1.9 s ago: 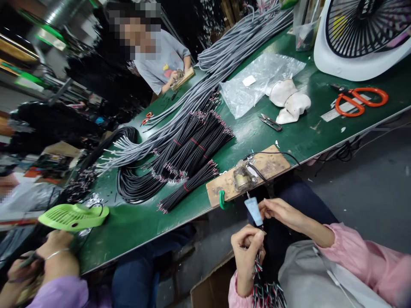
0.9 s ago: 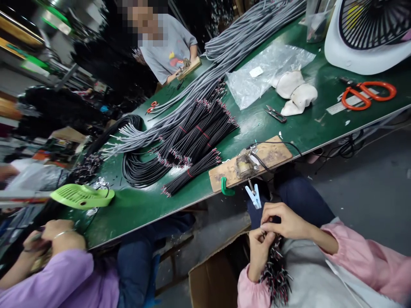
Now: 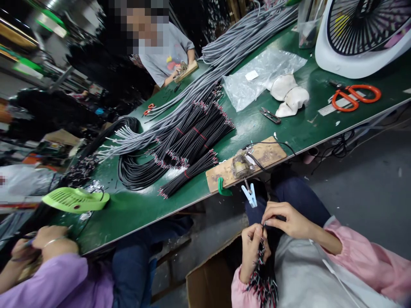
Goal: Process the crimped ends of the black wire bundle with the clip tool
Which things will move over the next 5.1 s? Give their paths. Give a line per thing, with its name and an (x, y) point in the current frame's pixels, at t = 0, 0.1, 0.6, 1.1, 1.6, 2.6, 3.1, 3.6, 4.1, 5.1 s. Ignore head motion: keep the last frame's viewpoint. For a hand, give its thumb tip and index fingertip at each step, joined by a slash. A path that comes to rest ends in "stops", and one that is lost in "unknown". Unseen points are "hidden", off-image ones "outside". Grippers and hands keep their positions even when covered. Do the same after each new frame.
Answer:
black wire bundle with crimped ends: (263, 274) (263, 274) (262, 273) (263, 273) (266, 271) (266, 275) (263, 273) (262, 274) (261, 272) (255, 254)
left hand: (261, 226)/(264, 241) (261, 225)/(264, 240) (260, 224)/(264, 230) (260, 222)/(264, 229) (261, 221)/(264, 229) (266, 230)/(268, 236) (260, 226)/(265, 233) (261, 226)/(264, 234) (259, 224)/(263, 233) (253, 213)/(255, 219)
right hand: (265, 222)/(264, 226) (266, 221)/(265, 226) (264, 217)/(263, 221) (265, 217)/(262, 221) (265, 218)/(263, 221) (262, 222)/(269, 228) (265, 218)/(264, 223) (267, 221)/(268, 226) (261, 221)/(261, 221) (248, 184)/(247, 196)

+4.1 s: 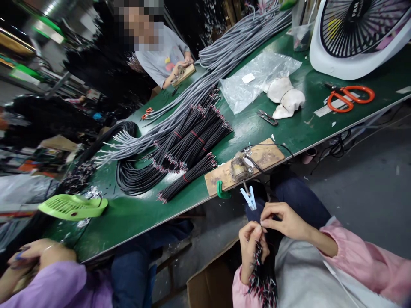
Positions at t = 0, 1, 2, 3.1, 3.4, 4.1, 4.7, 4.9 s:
black wire bundle with crimped ends: (263, 275) (256, 257) (278, 271) (264, 271) (266, 266) (265, 271) (260, 276) (259, 275)
left hand: (259, 226)/(264, 235) (254, 215)/(256, 221) (286, 233)/(277, 223) (261, 228)/(264, 234) (262, 219)/(264, 227) (258, 219)/(261, 227) (257, 223)/(263, 236) (258, 222)/(262, 236)
right hand: (262, 223)/(261, 223) (248, 186)/(247, 199) (265, 243)/(263, 241) (257, 221)/(265, 228) (259, 211)/(265, 221) (260, 213)/(262, 219) (261, 218)/(260, 220) (262, 218)/(260, 220)

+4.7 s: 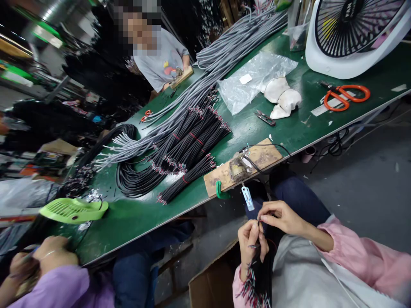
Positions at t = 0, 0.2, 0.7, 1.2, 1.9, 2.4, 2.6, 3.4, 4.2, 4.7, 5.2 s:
black wire bundle with crimped ends: (259, 275) (258, 275) (263, 273) (259, 274) (264, 273) (260, 273) (258, 272) (261, 272) (263, 269) (265, 269) (267, 265)

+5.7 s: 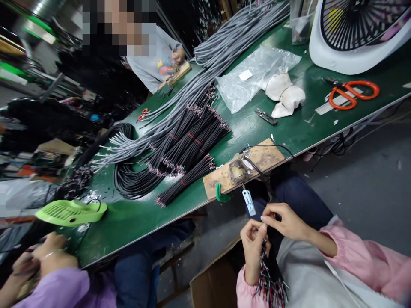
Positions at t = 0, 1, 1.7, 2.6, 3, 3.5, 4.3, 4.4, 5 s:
black wire bundle with crimped ends: (271, 272) (272, 272) (270, 270) (266, 270) (269, 271) (268, 271) (258, 259) (257, 253) (258, 246)
left hand: (264, 224)/(263, 234) (265, 223)/(263, 233) (263, 223)/(261, 231) (256, 222)/(262, 232) (259, 223)/(262, 229) (261, 224)/(264, 231) (253, 227)/(254, 234) (251, 226)/(253, 230) (256, 220)/(258, 226)
right hand: (262, 218)/(267, 224) (262, 217)/(265, 222) (263, 215)/(263, 220) (262, 218)/(262, 223) (267, 215)/(261, 216) (265, 217)/(260, 217) (245, 191)/(246, 204) (245, 192)/(245, 204) (252, 189)/(243, 207)

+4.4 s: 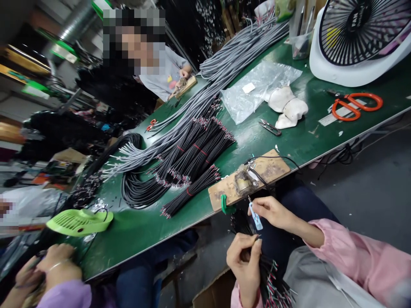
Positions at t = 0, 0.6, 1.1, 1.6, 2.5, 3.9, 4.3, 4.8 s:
black wire bundle with crimped ends: (265, 272) (265, 264) (267, 275) (272, 274) (266, 275) (244, 240) (253, 247) (266, 265)
left hand: (258, 241)/(260, 246) (263, 234)/(265, 241) (265, 244)/(267, 249) (267, 242)/(268, 247) (268, 252)/(272, 251) (232, 239)/(241, 223) (257, 241)/(256, 238) (278, 258)/(273, 256)
right hand: (250, 206)/(251, 217) (257, 202)/(249, 221) (270, 224)/(267, 233) (275, 256)/(276, 261) (292, 265)/(292, 268) (251, 262)/(244, 251) (282, 278)/(266, 245) (282, 247)/(274, 248)

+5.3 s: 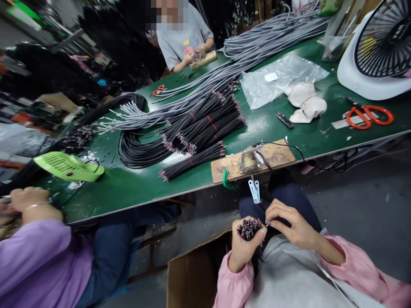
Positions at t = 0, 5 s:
black wire bundle with red band: (192, 162) (301, 186)
right hand: (271, 222)/(269, 226) (314, 183)/(298, 173)

